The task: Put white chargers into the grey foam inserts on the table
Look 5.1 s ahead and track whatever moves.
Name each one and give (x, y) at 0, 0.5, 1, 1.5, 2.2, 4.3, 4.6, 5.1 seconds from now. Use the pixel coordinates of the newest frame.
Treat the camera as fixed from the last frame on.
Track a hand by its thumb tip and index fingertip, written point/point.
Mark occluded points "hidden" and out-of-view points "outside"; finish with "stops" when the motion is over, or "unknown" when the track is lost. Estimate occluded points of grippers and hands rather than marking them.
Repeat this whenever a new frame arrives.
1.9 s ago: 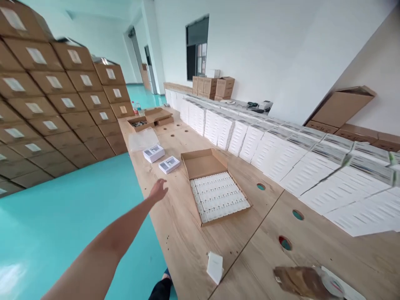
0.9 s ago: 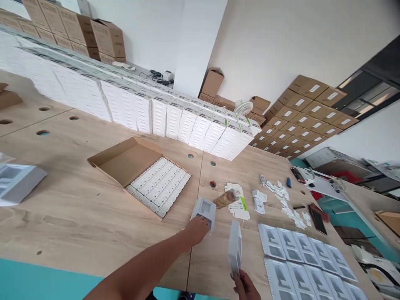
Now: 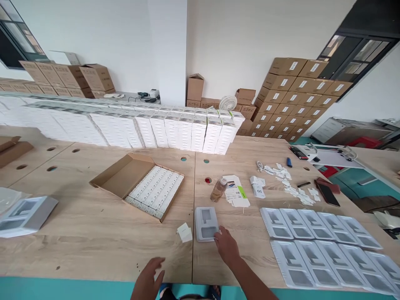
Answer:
white charger: (183, 229) (190, 232) (206, 245) (279, 229) (271, 213) hidden hidden hidden
white charger: (186, 237) (189, 236) (201, 247) (242, 246) (263, 235) hidden hidden hidden
left hand: (162, 267)/(166, 260) (189, 237)/(196, 226) (220, 247)/(215, 239) (267, 235)/(268, 234) (295, 218)/(293, 213) (200, 255)/(197, 254) (123, 243)/(118, 238) (112, 239)/(100, 234)
right hand: (217, 238)/(215, 239) (220, 273)/(216, 250) (214, 265)/(210, 242) (291, 229)/(295, 230) (289, 214)/(282, 207) unknown

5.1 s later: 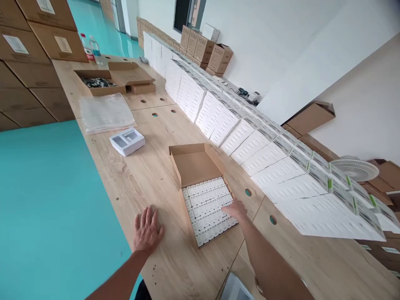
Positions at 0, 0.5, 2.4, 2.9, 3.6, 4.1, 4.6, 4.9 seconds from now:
right hand: (225, 208)/(233, 202) (226, 208)/(233, 200) outside unknown

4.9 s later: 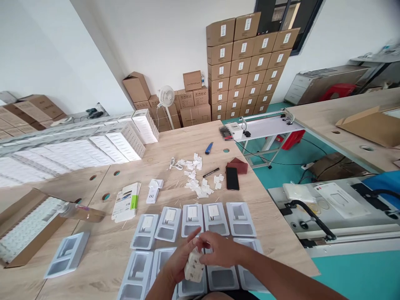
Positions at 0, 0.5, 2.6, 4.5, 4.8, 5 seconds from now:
white charger: (196, 257) (238, 211) hidden (239, 211) stops
white charger: (193, 272) (195, 275) hidden (138, 262) stops
white charger: hidden hidden hidden (49, 282) (66, 293) (98, 290)
white charger: hidden hidden hidden (41, 290) outside outside
white charger: hidden hidden hidden (48, 277) (62, 289) outside
left hand: (198, 236)/(201, 227) (196, 235)/(206, 236) outside (43, 278)/(68, 263) (54, 294)/(85, 274) (79, 294)/(95, 288)
right hand: (203, 259)/(201, 250) (243, 214)/(236, 207) unknown

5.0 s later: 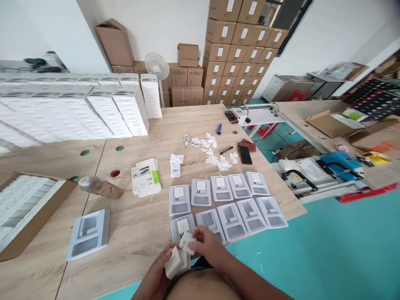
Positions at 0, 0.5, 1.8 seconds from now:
white charger: (188, 242) (214, 217) (219, 215)
white charger: (182, 262) (208, 253) (236, 211)
white charger: (173, 263) (199, 256) (215, 222)
left hand: (174, 248)/(181, 243) (199, 250)/(197, 238) (213, 221)/(209, 213)
right hand: (192, 244)/(195, 238) (219, 223)/(211, 217) (239, 217)/(233, 212)

